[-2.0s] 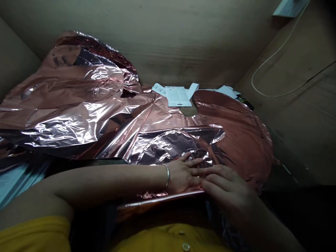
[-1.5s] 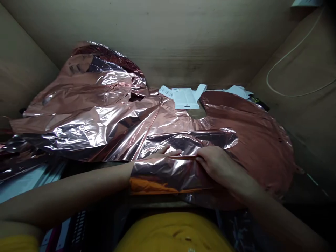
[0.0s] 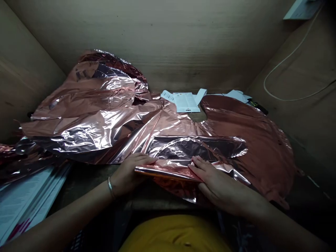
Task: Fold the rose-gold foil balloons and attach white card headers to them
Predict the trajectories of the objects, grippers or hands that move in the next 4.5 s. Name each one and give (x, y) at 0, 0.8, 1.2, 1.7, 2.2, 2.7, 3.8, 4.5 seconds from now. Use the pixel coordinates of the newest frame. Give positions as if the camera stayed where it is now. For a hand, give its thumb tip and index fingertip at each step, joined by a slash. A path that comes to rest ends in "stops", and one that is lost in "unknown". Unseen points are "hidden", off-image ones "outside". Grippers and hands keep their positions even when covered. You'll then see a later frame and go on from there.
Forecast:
rose-gold foil balloon: (181, 165) (188, 165) (191, 169) (190, 163) (184, 171) (188, 172) stops
left hand: (152, 172)/(159, 163) (152, 169)/(159, 165) (152, 166)/(155, 165) (154, 160)/(155, 158) (152, 165)/(156, 166) stops
right hand: (200, 182)/(188, 164) (235, 177)/(216, 162) (230, 195)/(219, 166) (229, 170)/(222, 164) (217, 199)/(197, 172) (231, 202)/(210, 178) (230, 196)/(220, 182) (233, 192)/(213, 179)

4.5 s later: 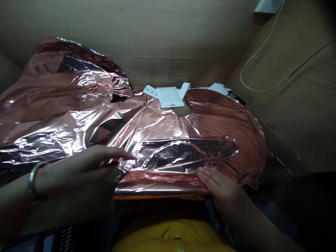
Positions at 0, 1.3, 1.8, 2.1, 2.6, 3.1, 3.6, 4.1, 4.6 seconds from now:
rose-gold foil balloon: (173, 172) (176, 191) (166, 171) (164, 172) (176, 173) (176, 167) (160, 168) (166, 170) (165, 166)
right hand: (214, 183)/(196, 173) (203, 193)/(193, 202) (184, 157)/(185, 161) (183, 155)/(183, 156) (183, 154)/(184, 157) (185, 146)/(187, 149) (173, 180)/(174, 153) (173, 180)/(172, 153) (174, 182)/(165, 174)

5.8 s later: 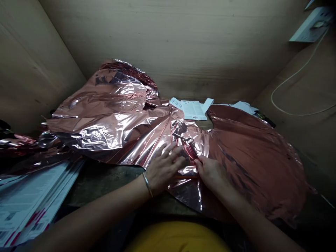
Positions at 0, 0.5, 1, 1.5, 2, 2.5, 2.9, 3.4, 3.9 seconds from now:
rose-gold foil balloon: (186, 153) (183, 157) (189, 183) (184, 155) (180, 155) (182, 160) (202, 173) (199, 186) (196, 182)
left hand: (180, 168)/(183, 159) (181, 190)/(183, 155) (182, 193)/(187, 185) (174, 165)/(171, 157) (175, 161)/(176, 158) (182, 155)/(176, 155) (193, 170)/(198, 167) (198, 167)/(196, 166) (198, 172)/(195, 169)
right hand: (197, 160)/(197, 165) (201, 172)/(187, 156) (201, 182)/(191, 176) (195, 164)/(193, 165) (191, 168)/(182, 156) (191, 169)/(185, 155) (200, 165)/(195, 151) (204, 164)/(198, 167) (201, 171)/(191, 166)

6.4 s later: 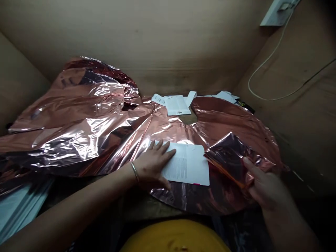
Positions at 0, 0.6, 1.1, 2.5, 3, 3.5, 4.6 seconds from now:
rose-gold foil balloon: (236, 160) (182, 160) (222, 151) (201, 169) hidden hidden hidden
white printed card sleeve: (180, 163) (179, 147) (174, 154) (181, 159) (182, 164) (182, 160) (172, 167)
left hand: (169, 185)/(175, 148) (170, 180)/(175, 145) (172, 182)/(178, 142) (175, 188)/(188, 149) (174, 190)/(188, 153) (186, 186)/(189, 163) (169, 190)/(176, 181)
right hand: (240, 156)/(248, 157) (188, 152)/(187, 150) (220, 147)/(220, 145) (193, 159)/(198, 167) (200, 153)/(199, 153) (199, 180)/(191, 169) (182, 181)/(174, 179)

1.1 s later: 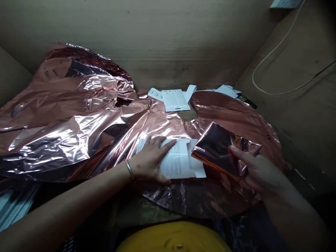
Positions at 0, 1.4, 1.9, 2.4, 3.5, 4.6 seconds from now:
rose-gold foil balloon: (225, 151) (202, 171) hidden hidden hidden hidden
white printed card sleeve: (172, 158) (180, 164) (181, 170) (181, 164) (175, 169) (175, 169)
left hand: (170, 185)/(176, 141) (174, 191)/(187, 149) (172, 194)/(188, 154) (186, 189)/(189, 164) (168, 194)/(175, 183) (168, 194)/(175, 184)
right hand: (222, 148)/(223, 145) (193, 160)/(198, 168) (201, 153)/(199, 154) (200, 182)/(191, 170) (181, 184)/(173, 182) (183, 186)/(176, 185)

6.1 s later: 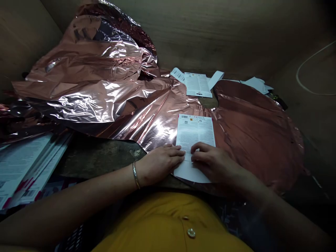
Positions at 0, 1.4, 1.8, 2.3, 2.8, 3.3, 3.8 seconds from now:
white printed card sleeve: (195, 143) (198, 144) (197, 139) (199, 138) (211, 137) stops
left hand: (181, 165)/(187, 160) (193, 179)/(193, 174) (191, 166)/(187, 167) (194, 156)/(189, 133) (207, 157)/(202, 146) (208, 160)/(202, 149) (207, 158)/(200, 147)
right hand: (196, 160)/(191, 160) (214, 179)/(207, 166) (209, 166)/(209, 171) (207, 160)/(215, 151) (236, 162)/(220, 151) (226, 175)/(232, 162) (276, 211)/(263, 204)

